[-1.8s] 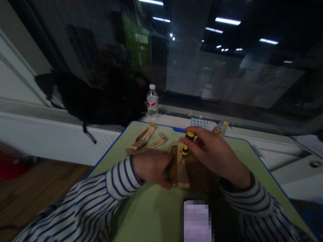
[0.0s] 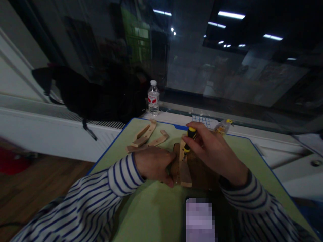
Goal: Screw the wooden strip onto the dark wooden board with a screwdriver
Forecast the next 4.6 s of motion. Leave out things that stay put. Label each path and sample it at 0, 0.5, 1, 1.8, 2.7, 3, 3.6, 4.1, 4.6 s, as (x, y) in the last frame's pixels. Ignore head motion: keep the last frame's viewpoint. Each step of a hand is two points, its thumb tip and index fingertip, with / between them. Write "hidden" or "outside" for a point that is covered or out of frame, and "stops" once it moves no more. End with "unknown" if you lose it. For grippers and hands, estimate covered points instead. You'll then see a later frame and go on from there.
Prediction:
left hand: (173, 187)/(173, 167) (172, 188)/(174, 165) (172, 188)/(172, 166) (192, 149)/(188, 148) (191, 149)/(188, 149) (192, 149)/(189, 148) (193, 150)/(190, 148) (189, 150)/(188, 150) (187, 152)/(190, 151)

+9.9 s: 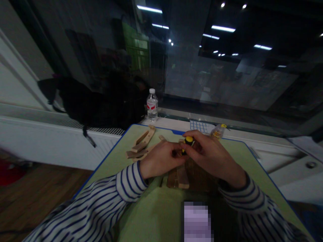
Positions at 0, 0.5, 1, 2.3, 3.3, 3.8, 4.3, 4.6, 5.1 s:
left hand: (185, 157)/(188, 156) (185, 156)/(186, 157) (183, 157)/(186, 157) (185, 156)/(187, 157) (185, 156)/(183, 158) (183, 157)/(185, 159) (183, 158)/(183, 161) stops

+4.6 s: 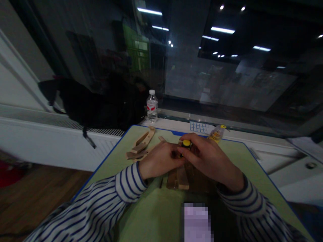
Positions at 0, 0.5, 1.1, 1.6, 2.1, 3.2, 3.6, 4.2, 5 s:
right hand: (179, 150)/(180, 143) (180, 150)/(178, 141) (179, 151)/(179, 144) (179, 150)/(179, 143) (181, 150)/(178, 140) (187, 146)/(181, 135) (186, 145)/(183, 137) (184, 145)/(184, 137) (187, 145)/(183, 137)

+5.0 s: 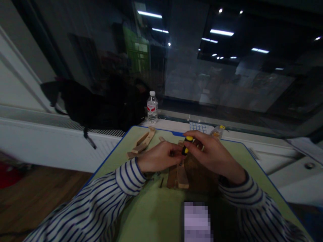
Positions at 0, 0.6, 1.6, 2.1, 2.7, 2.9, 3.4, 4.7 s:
left hand: (184, 158)/(184, 162) (188, 157)/(183, 158) (186, 157)/(183, 160) (186, 159)/(185, 158) (185, 158)/(184, 161) (179, 160)/(181, 161) (175, 157)/(173, 157) (175, 173)/(174, 167)

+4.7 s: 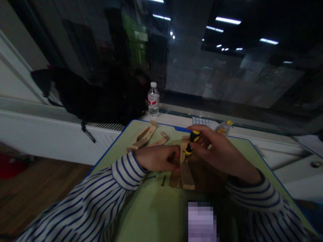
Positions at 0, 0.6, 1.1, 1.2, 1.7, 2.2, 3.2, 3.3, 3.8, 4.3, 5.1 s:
left hand: (179, 170)/(178, 164) (180, 171)/(178, 163) (179, 170)/(178, 162) (179, 170)/(177, 162) (179, 171)/(176, 163) (179, 164)/(176, 161) (193, 156)/(188, 153) (193, 156)/(189, 153) (189, 155)/(189, 154) (191, 155)/(188, 156) (193, 157)/(190, 154)
right hand: (192, 144)/(187, 129) (190, 149)/(187, 137) (187, 147)/(182, 133) (188, 146)/(183, 130) (188, 145)/(186, 132) (187, 144)/(190, 133) (193, 143)/(188, 131) (192, 143)/(188, 132) (190, 143)/(190, 134) (191, 146)/(187, 130) (190, 144)/(188, 134)

